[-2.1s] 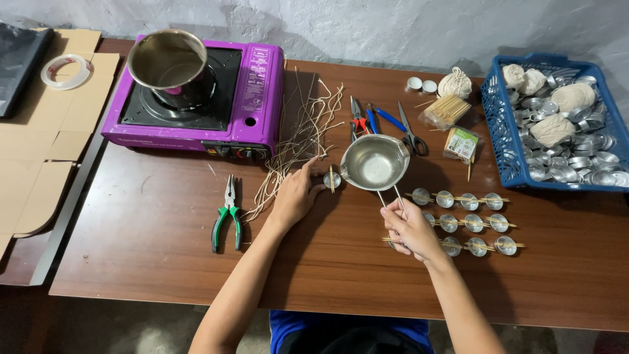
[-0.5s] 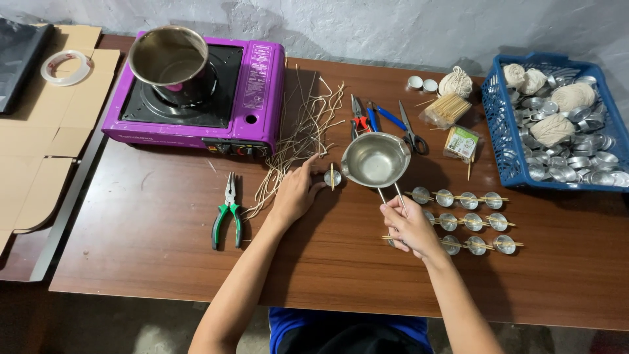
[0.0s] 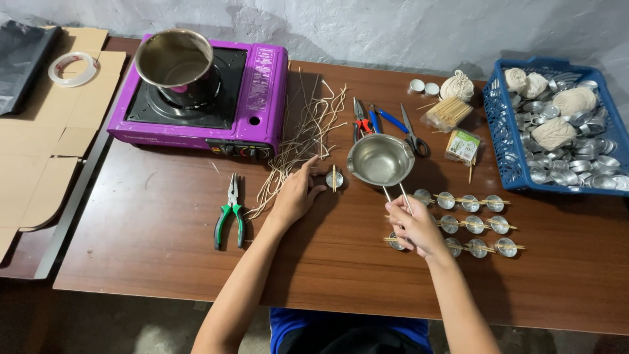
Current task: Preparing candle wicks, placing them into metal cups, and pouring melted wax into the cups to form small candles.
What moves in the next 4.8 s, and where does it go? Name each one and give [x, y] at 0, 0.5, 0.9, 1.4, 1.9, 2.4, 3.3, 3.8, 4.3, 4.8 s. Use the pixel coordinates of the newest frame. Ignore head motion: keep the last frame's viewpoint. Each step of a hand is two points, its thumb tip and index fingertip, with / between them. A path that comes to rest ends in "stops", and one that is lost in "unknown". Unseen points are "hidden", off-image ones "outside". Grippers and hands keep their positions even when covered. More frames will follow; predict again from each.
steel pouring pot with wire handle: [380, 160] [382, 160] [381, 160] [382, 160] [387, 159] [392, 154] stops
left hand: [323, 189]/[317, 156] [330, 199]/[322, 153] [330, 194]/[320, 151] [332, 190]/[318, 148] [331, 190]/[316, 149] [330, 189]/[317, 149] [332, 187]/[319, 149] [328, 189]/[316, 151] [318, 188]/[312, 168] [348, 239]/[344, 230]
right hand: [388, 204]/[388, 209] [390, 204]/[390, 209] [390, 204]/[391, 209] [390, 205]/[391, 208] [395, 201]/[396, 208] [396, 194]/[399, 203] [397, 196]/[409, 192] [397, 195]/[423, 179] [419, 255]/[421, 250] [398, 258]/[411, 245]

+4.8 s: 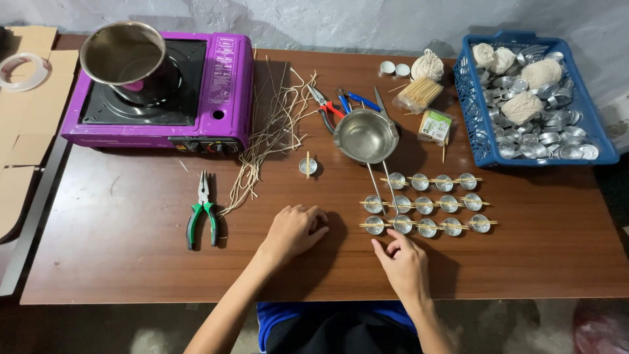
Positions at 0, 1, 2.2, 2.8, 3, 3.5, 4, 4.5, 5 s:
metal tealight cup with wick sticks: [374, 225] [340, 230] [305, 200] [311, 196] stops
left hand: [325, 229]/[321, 221] [309, 234]/[307, 224] [296, 208]/[292, 197] [301, 203]/[297, 195] stops
right hand: [376, 244]/[388, 230] [340, 243]/[349, 227] [317, 207]/[315, 196] [322, 204]/[321, 196] [322, 204]/[321, 196] [311, 219]/[321, 195] stops

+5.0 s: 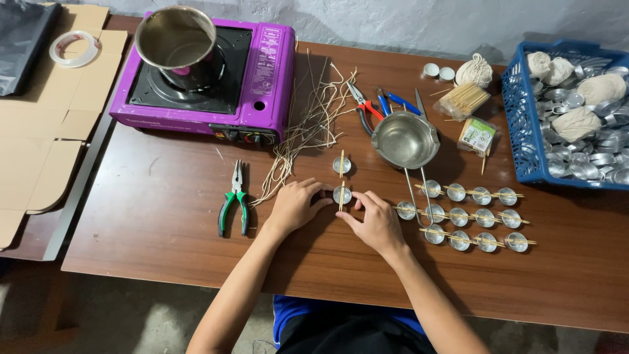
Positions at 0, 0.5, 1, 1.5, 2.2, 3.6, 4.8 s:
steel pouring pot with wire handle: [405, 141] [405, 141] [405, 141] [404, 141] [404, 141] [382, 171] [381, 171]
left hand: [330, 203]/[329, 190] [328, 203]/[328, 190] [325, 203]/[325, 191] [322, 151]/[318, 153] [320, 145]/[322, 157] stops
right hand: [341, 216]/[351, 194] [339, 215]/[347, 191] [342, 228]/[353, 201] [413, 193]/[426, 184] [401, 178]/[400, 185] [389, 216]/[393, 219] [389, 216]/[394, 219]

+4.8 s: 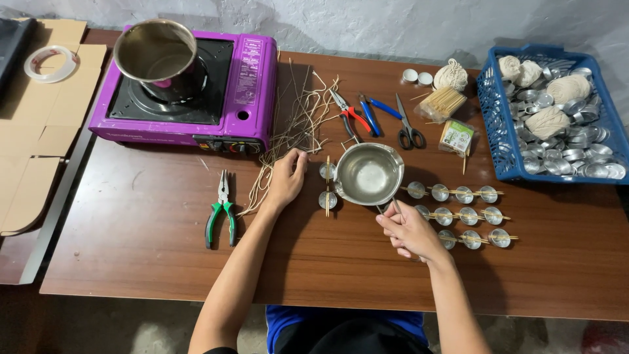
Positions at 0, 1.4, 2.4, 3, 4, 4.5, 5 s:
steel pouring pot with wire handle: [369, 174] [370, 175] [387, 149] [392, 141] [398, 140] stops
metal tealight cup with wick sticks: [393, 212] [393, 212] [393, 212] [393, 212] [393, 212] [394, 211] [353, 232]
right hand: [379, 219]/[383, 221] [380, 221]/[386, 222] [389, 187]/[394, 193] [394, 180]/[401, 187] [407, 203]/[413, 188] [394, 224]/[396, 205] [362, 243]/[353, 226]

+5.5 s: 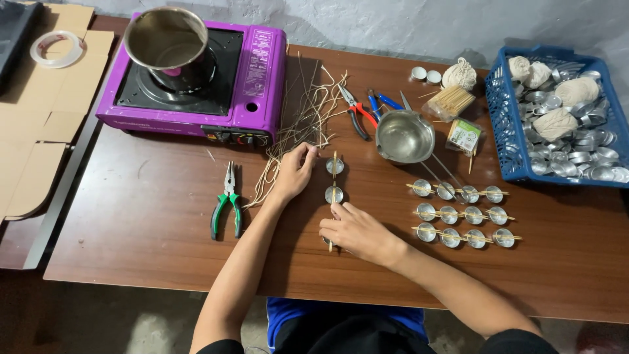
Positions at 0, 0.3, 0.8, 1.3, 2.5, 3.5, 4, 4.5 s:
left hand: [315, 148]/[319, 157] [312, 148]/[316, 156] [317, 250]/[316, 228] [327, 242]/[323, 227] [329, 244]/[328, 217] stops
right hand: [346, 240]/[332, 233] [348, 238]/[325, 228] [345, 253]/[344, 228] [342, 241]/[341, 226] [332, 248]/[337, 220] [333, 250]/[337, 222] [333, 251]/[339, 222] [342, 244]/[340, 225]

